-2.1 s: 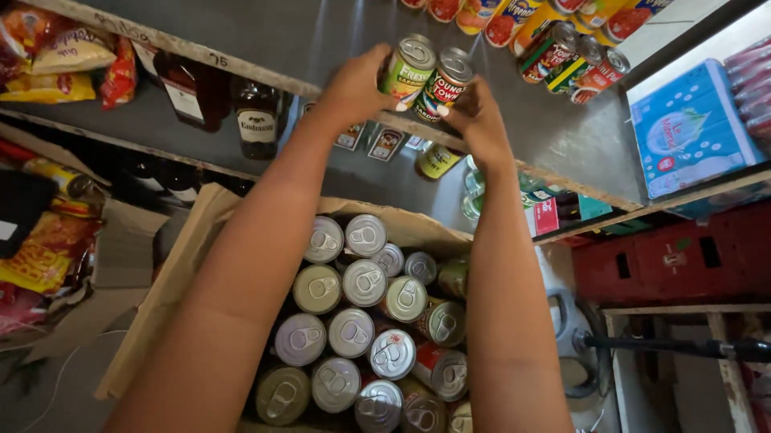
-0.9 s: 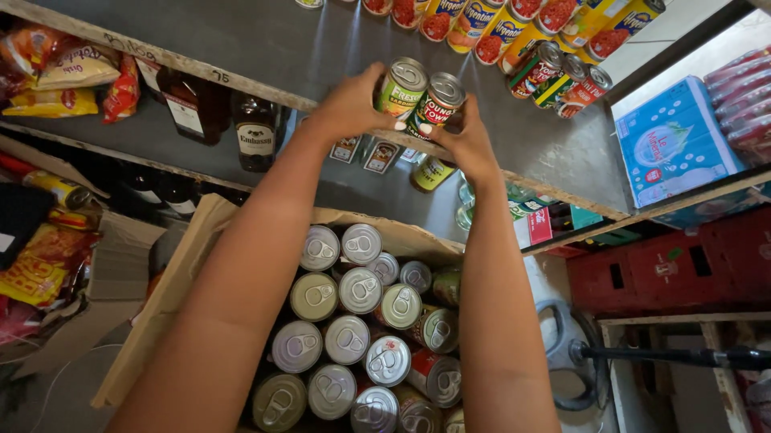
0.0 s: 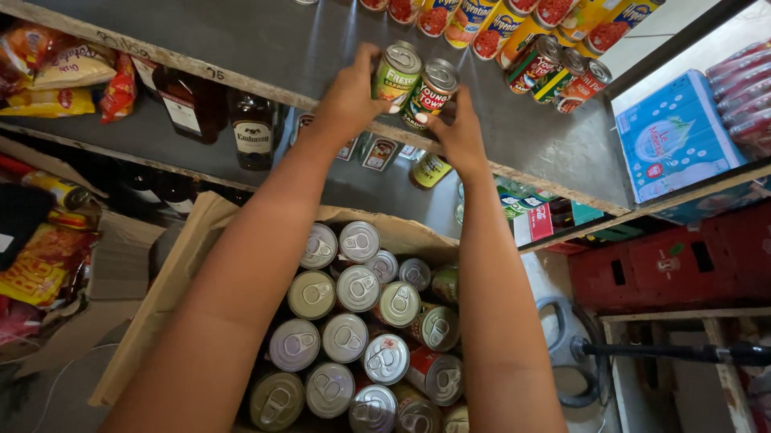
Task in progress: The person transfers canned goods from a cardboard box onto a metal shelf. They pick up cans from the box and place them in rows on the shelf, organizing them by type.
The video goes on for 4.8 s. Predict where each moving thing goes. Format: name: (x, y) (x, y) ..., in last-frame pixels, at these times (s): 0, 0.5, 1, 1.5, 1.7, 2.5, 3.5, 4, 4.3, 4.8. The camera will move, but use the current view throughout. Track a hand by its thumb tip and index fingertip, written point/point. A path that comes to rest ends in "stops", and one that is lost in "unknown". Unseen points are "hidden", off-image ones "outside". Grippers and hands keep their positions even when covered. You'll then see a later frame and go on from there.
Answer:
light green Fresco sardine can: (395, 76) (394, 69) (395, 62) (396, 57) (397, 54) (397, 49) (397, 57) stops
dark green Young's Town can: (430, 93) (428, 84) (429, 78) (430, 72) (429, 68) (429, 65) (434, 73) stops
left hand: (393, 106)/(379, 55) (393, 98)/(378, 54) (380, 87)/(369, 70) (380, 88)/(372, 71) (388, 89)/(380, 74) (381, 81)/(370, 36) (398, 49)/(395, 16) (294, 259)/(334, 239) (299, 258)/(330, 242) (295, 272)/(341, 241)
right hand: (419, 114)/(440, 90) (419, 106)/(443, 79) (423, 104)/(447, 99) (425, 103)/(444, 97) (414, 105)/(426, 107) (434, 105)/(448, 75) (469, 85)/(476, 51) (392, 278)/(367, 253) (380, 269)/(354, 237) (386, 280)/(363, 236)

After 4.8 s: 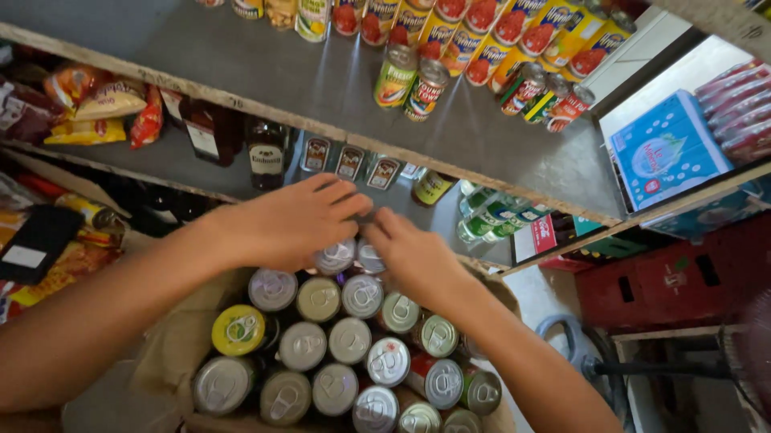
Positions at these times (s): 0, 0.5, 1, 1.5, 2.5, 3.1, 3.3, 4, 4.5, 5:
orange-red Uni Pak squid can: (335, 254) (429, 75) (407, 101) (406, 99) (382, 95) (361, 76) (361, 75) (366, 69) stops
red Young's Town can: (371, 255) (472, 80) (438, 110) (440, 114) (438, 118) (455, 116) (456, 114) (458, 107) (459, 96) (459, 93)
left hand: (309, 256)/(350, 228) (435, 89)/(452, 23) (413, 133)/(402, 69) (405, 130)/(391, 62) (378, 120)/(368, 76) (359, 100)/(347, 61) (361, 103)/(340, 66) (363, 99)/(345, 70) (358, 85)/(342, 51) (361, 87)/(347, 59)
right hand: (389, 267)/(369, 227) (457, 88)/(496, 45) (422, 127)/(449, 102) (426, 135)/(452, 106) (431, 137)/(456, 113) (449, 135)/(477, 115) (451, 135)/(478, 116) (454, 130)/(479, 112) (455, 120)/(481, 103) (455, 116)/(481, 99)

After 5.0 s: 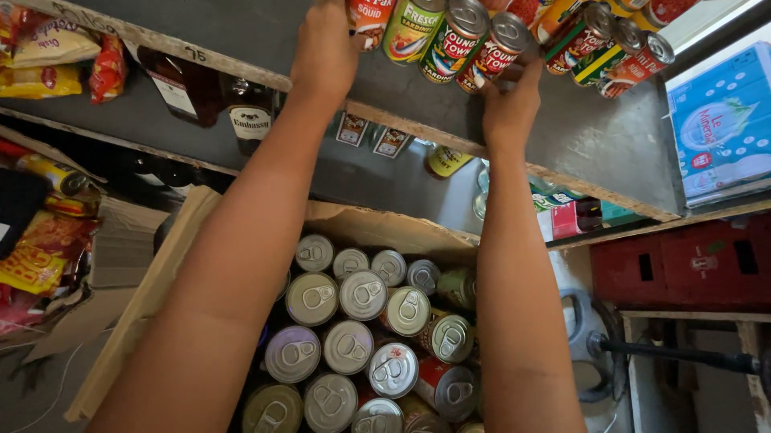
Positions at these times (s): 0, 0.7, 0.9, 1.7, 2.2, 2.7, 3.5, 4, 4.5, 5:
orange-red Uni Pak squid can: (371, 18) (364, 8) (348, 19) stops
yellow and red 555 can: (406, 310) (406, 310) (406, 310) (402, 330) (398, 337) (466, 5) (425, 56) (423, 55) (377, 46) outside
light green Fresco sardine can: (458, 287) (458, 287) (458, 287) (463, 306) (461, 302) (558, 21) (468, 74) (461, 74) (489, 88) (523, 84)
left hand: (363, 41)/(345, 3) (365, 38)/outside (368, 24)/outside (385, 339)/(421, 328) (385, 351)/(418, 336) (465, 24)/outside (418, 100)/(406, 25) (419, 99)/(405, 28) (376, 77)/(356, 16) (307, 30)/outside
right hand: (481, 80)/(515, 58) (477, 89)/(522, 55) (504, 77)/(548, 51) (486, 354)/(458, 315) (480, 366)/(453, 321) (597, 26)/outside (444, 95)/(492, 61) (435, 106)/(473, 58) (473, 113)/(509, 89) (507, 109)/(543, 91)

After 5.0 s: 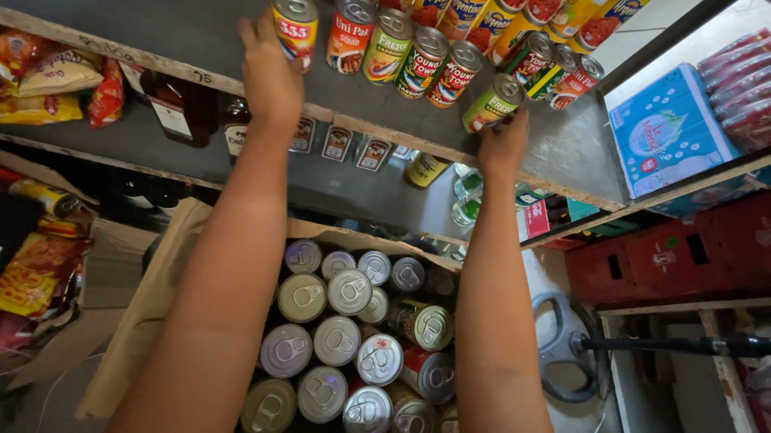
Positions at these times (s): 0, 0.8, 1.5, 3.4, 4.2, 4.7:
yellow and red 555 can: (295, 30) (303, 32) (313, 33) hidden (312, 59) (314, 19)
left hand: (301, 64)/(272, 11) (303, 56)/(280, 9) (313, 57)/(290, 16) (410, 95)/(407, 71) (345, 345)/(372, 329) (332, 60)/outside
right hand: (481, 126)/(510, 110) (482, 116)/(517, 95) (479, 115)/(515, 93) (582, 158)/(578, 117) (456, 381)/(417, 350) (488, 131)/(546, 102)

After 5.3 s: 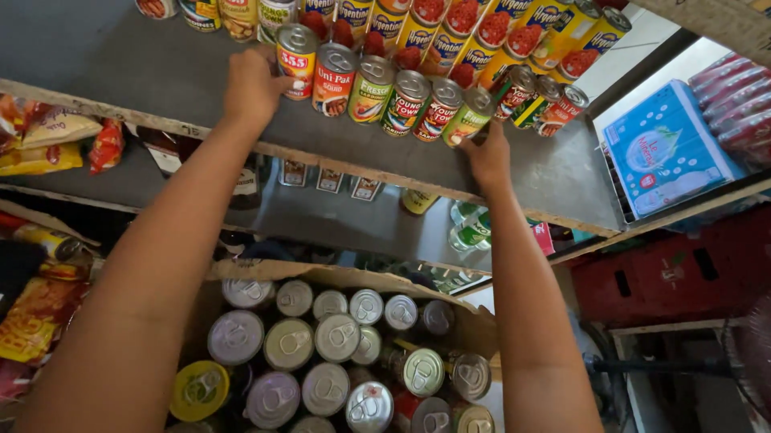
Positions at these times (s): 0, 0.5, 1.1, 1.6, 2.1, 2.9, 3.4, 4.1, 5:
orange-red Uni Pak squid can: (334, 79) (334, 79) (334, 79) (334, 79) (334, 79) (332, 92) (338, 78) (347, 67) (347, 58)
red Young's Town can: (436, 112) (436, 112) (436, 112) (436, 112) (436, 112) (439, 124) (445, 114) (449, 102) (458, 94)
yellow and red 555 can: (295, 61) (306, 34) (314, 39) (315, 37) (314, 30) stops
light green Fresco sardine can: (469, 118) (475, 90) (480, 94) (479, 93) (483, 92) stops
left hand: (295, 85)/(279, 67) (295, 56)/(290, 33) (310, 73)/(302, 65) (307, 80)/(315, 60) (305, 80)/(314, 61) (325, 83)/(321, 52) (339, 104)/(313, 45) (334, 110)/(353, 85) (338, 108)/(358, 78)
right hand: (459, 139)/(482, 118) (466, 118)/(479, 107) (467, 126)/(474, 126) (464, 141)/(466, 109) (462, 143)/(469, 102) (441, 160)/(449, 121) (435, 145)/(449, 117) (440, 148)/(433, 128) (438, 147)/(446, 107)

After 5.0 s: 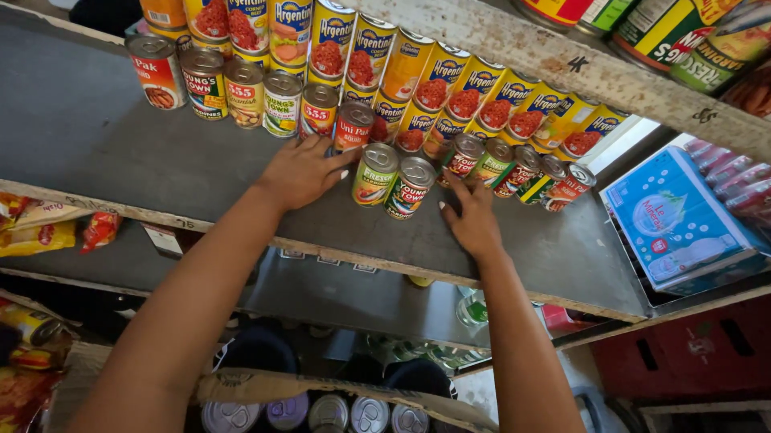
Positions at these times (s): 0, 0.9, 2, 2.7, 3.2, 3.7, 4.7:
light green Fresco sardine can: (375, 176) (375, 176) (378, 147) (381, 133) (380, 130) (380, 120) hidden
dark green Young's Town can: (410, 188) (410, 188) (431, 156) (427, 146) (426, 147) (427, 144) hidden
left hand: (342, 175)/(362, 147) (352, 186)/(363, 168) (362, 194)/(386, 172) (371, 192)/(395, 171) (366, 178)/(375, 169) (383, 169)/(384, 155) outside/(356, 430)
right hand: (441, 209)/(447, 172) (447, 201)/(450, 186) (429, 210)/(423, 167) (430, 210)/(414, 171) (428, 210)/(422, 179) (429, 210)/(419, 179) outside/(394, 422)

